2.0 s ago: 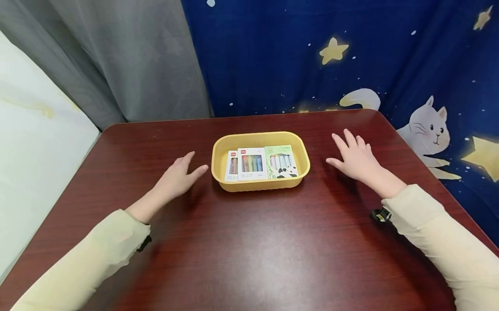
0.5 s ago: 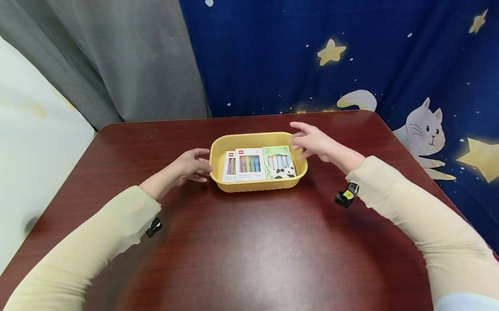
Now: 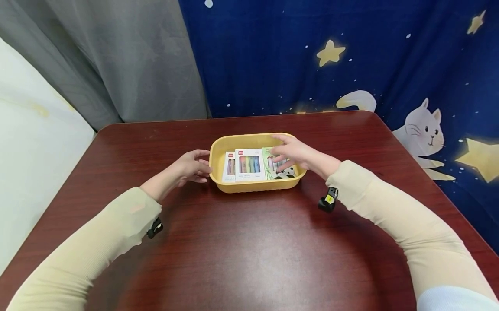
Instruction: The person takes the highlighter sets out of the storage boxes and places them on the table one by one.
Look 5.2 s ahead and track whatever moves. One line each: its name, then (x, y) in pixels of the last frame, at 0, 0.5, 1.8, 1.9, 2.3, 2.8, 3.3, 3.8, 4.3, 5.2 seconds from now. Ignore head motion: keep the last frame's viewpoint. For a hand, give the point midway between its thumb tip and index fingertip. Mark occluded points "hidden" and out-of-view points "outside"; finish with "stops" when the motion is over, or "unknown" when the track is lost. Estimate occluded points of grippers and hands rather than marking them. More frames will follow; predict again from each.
white highlighter box: (249, 165) (249, 165) (248, 165) (247, 165) (244, 165) (242, 166) (237, 167) (235, 166) stops
right hand: (267, 143) (260, 149) (238, 166) (237, 167) (239, 161) (247, 150) (245, 151) (243, 153) (244, 151) (239, 158)

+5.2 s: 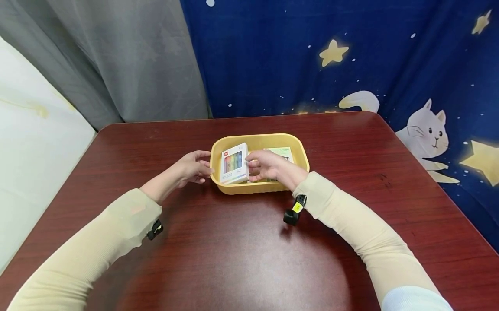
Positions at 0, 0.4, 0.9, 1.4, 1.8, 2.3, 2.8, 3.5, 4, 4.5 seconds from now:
white highlighter box: (234, 163) (233, 162) (234, 162) (238, 156) (242, 159) (243, 172) (240, 193) (234, 216) (232, 225) (232, 226)
right hand: (241, 158) (236, 162) (238, 163) (245, 159) (248, 162) (250, 177) (249, 197) (245, 219) (242, 229) (239, 232)

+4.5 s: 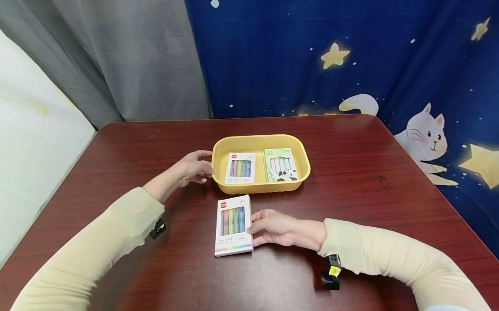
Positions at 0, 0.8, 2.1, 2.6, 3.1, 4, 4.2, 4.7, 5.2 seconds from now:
right hand: (240, 231) (248, 227) (253, 217) (254, 188) (249, 158) (248, 149) (247, 151) (239, 153) (237, 154)

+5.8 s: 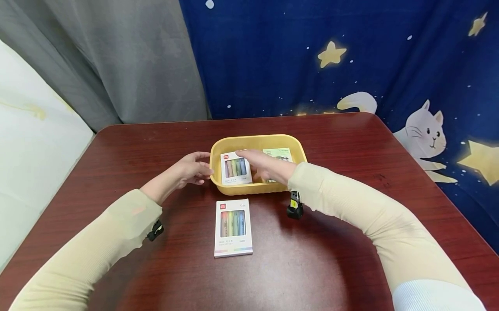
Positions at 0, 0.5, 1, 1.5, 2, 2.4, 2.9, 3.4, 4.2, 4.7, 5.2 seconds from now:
white highlighter box: (235, 168) (235, 166) (234, 165) (234, 163) (239, 156) (243, 151) (247, 153) (256, 159) (273, 188) (279, 206) (279, 219)
right hand: (233, 153) (237, 157) (235, 166) (237, 165) (246, 155) (249, 151) (254, 154) (264, 162) (281, 190) (287, 207) (287, 219)

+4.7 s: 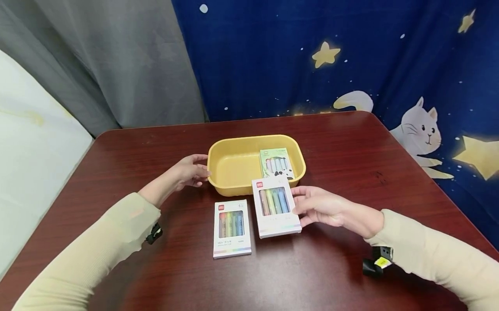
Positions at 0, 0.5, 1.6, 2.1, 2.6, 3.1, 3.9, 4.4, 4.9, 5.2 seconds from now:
white highlighter box: (275, 206) (275, 218) (270, 221) (268, 222) stops
right hand: (284, 206) (284, 218) (278, 222) (277, 221) (276, 221) (276, 220) (277, 219) (278, 197) (278, 161) (277, 150)

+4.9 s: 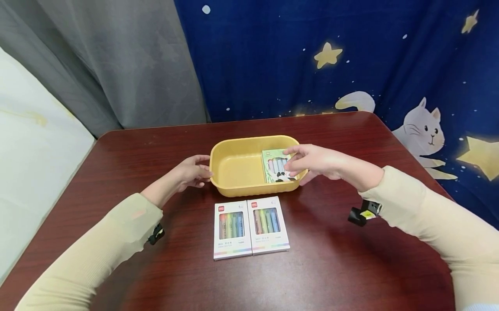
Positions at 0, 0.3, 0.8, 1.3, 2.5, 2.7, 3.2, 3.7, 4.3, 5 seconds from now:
green panda highlighter box: (278, 166) (278, 166) (278, 166) (278, 166) (267, 167) (264, 168) (256, 169) (249, 171) (243, 171) (238, 172)
right hand: (280, 162) (280, 150) (275, 147) (274, 150) (265, 150) (264, 151) (258, 154) (254, 156) (249, 158) (241, 160)

